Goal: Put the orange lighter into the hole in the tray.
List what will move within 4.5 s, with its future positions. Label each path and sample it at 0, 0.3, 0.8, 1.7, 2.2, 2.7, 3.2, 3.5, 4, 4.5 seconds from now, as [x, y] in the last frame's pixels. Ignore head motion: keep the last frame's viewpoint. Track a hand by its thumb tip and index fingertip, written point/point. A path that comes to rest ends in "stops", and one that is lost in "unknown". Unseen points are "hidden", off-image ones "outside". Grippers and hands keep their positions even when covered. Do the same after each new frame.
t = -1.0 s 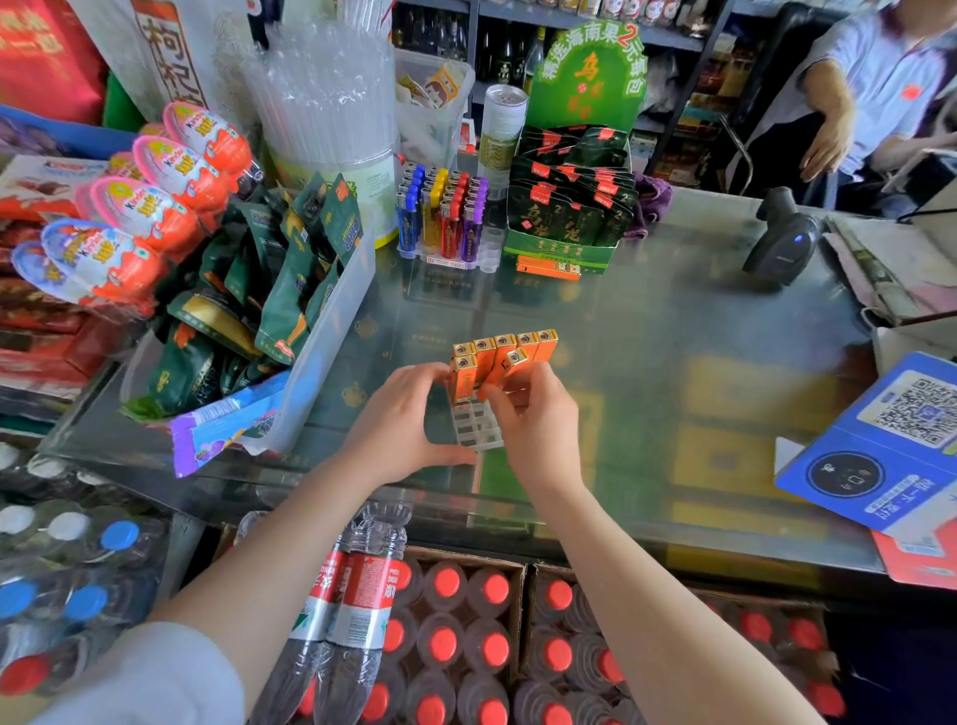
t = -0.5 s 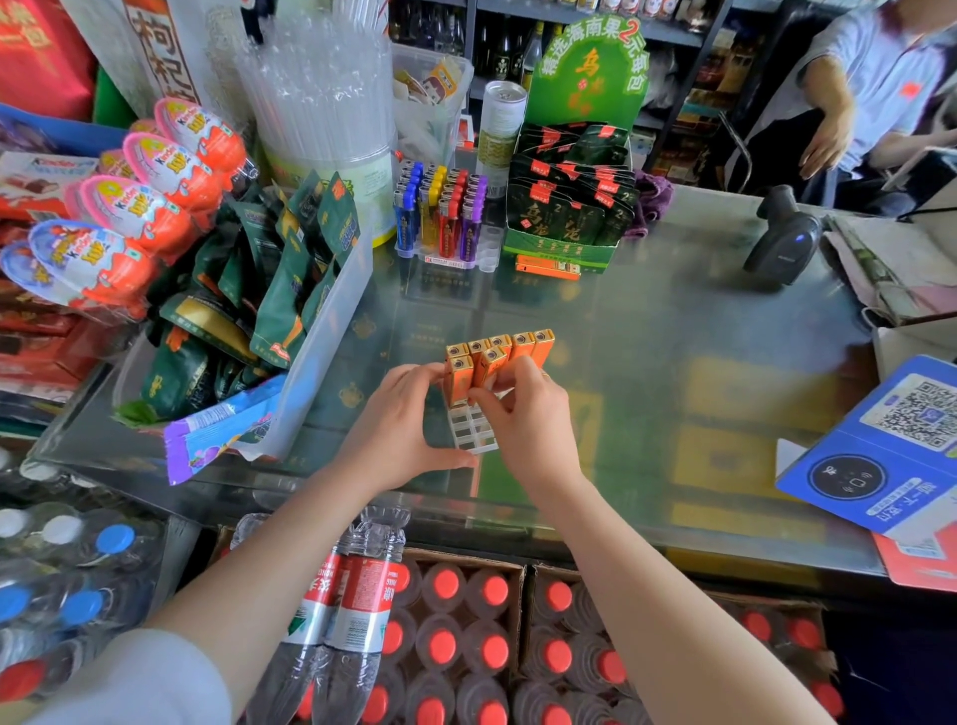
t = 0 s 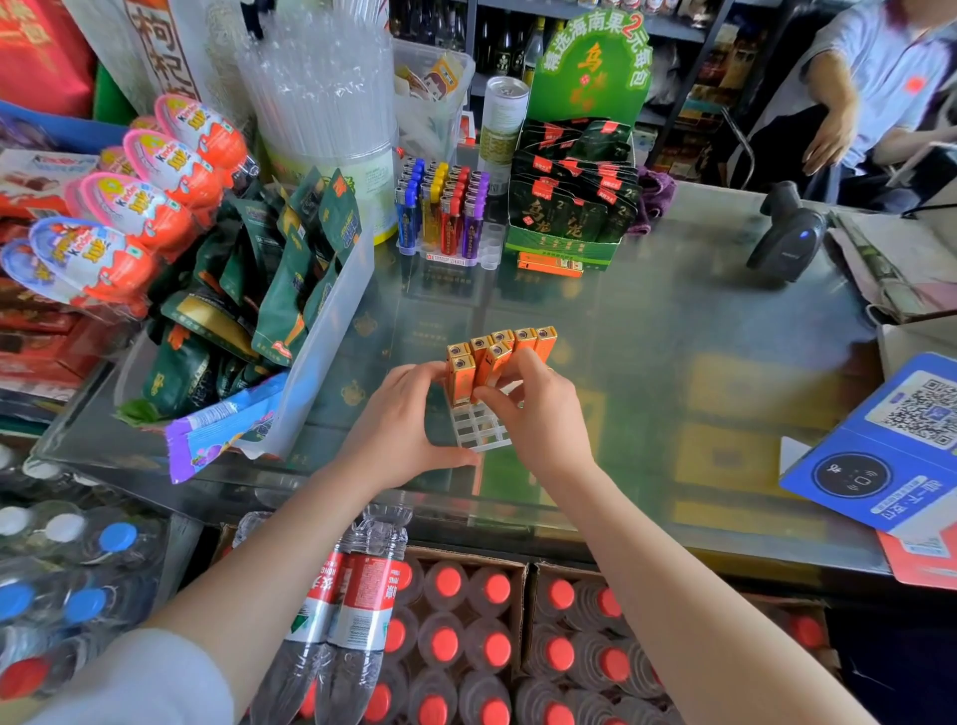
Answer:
orange lighter: [492, 363] [487, 366] [486, 373] [472, 369] stops
orange lighter: [550, 265] [550, 265] [550, 265] [541, 260] [537, 267] [584, 330] [521, 377] [503, 378] [507, 379] [496, 375]
clear plastic lighter tray: [493, 419] [492, 419] [497, 415] [496, 377] [496, 378] [498, 383] [494, 424] stops
left hand: [483, 454]/[452, 365] [483, 451]/[458, 368] [483, 450]/[458, 368] [472, 407]/[454, 334] [469, 409]/[452, 335] [475, 418]/[454, 340] [478, 460]/[450, 376] [475, 460]/[450, 376] [466, 454]/[446, 369] [464, 450]/[451, 370]
right hand: [477, 385]/[498, 378] [468, 374]/[503, 348] [482, 357]/[485, 342] [560, 277]/[550, 250] [541, 269]/[550, 254] [579, 331]/[583, 330] [506, 387]/[510, 386] [502, 386]/[507, 388] [503, 382]/[532, 393] [491, 365]/[503, 336]

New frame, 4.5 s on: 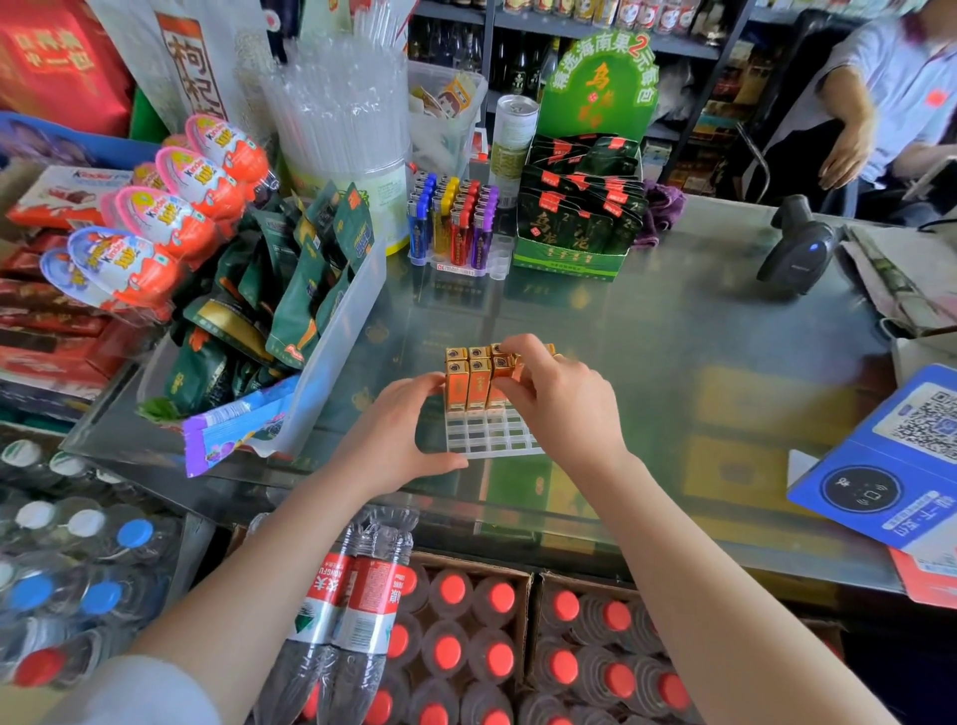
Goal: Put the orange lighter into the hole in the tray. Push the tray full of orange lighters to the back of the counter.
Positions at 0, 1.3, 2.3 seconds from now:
orange lighter: [478, 384] [532, 263] [426, 263]
orange lighter: [499, 381] [557, 255] [445, 252]
clear plastic lighter tray: [495, 425] [543, 292] [438, 291]
left hand: [468, 455]/[457, 377] [481, 325]/[470, 287] [418, 324]/[411, 285]
right hand: [495, 371]/[507, 343] [566, 310]/[568, 316] [466, 322]/[459, 320]

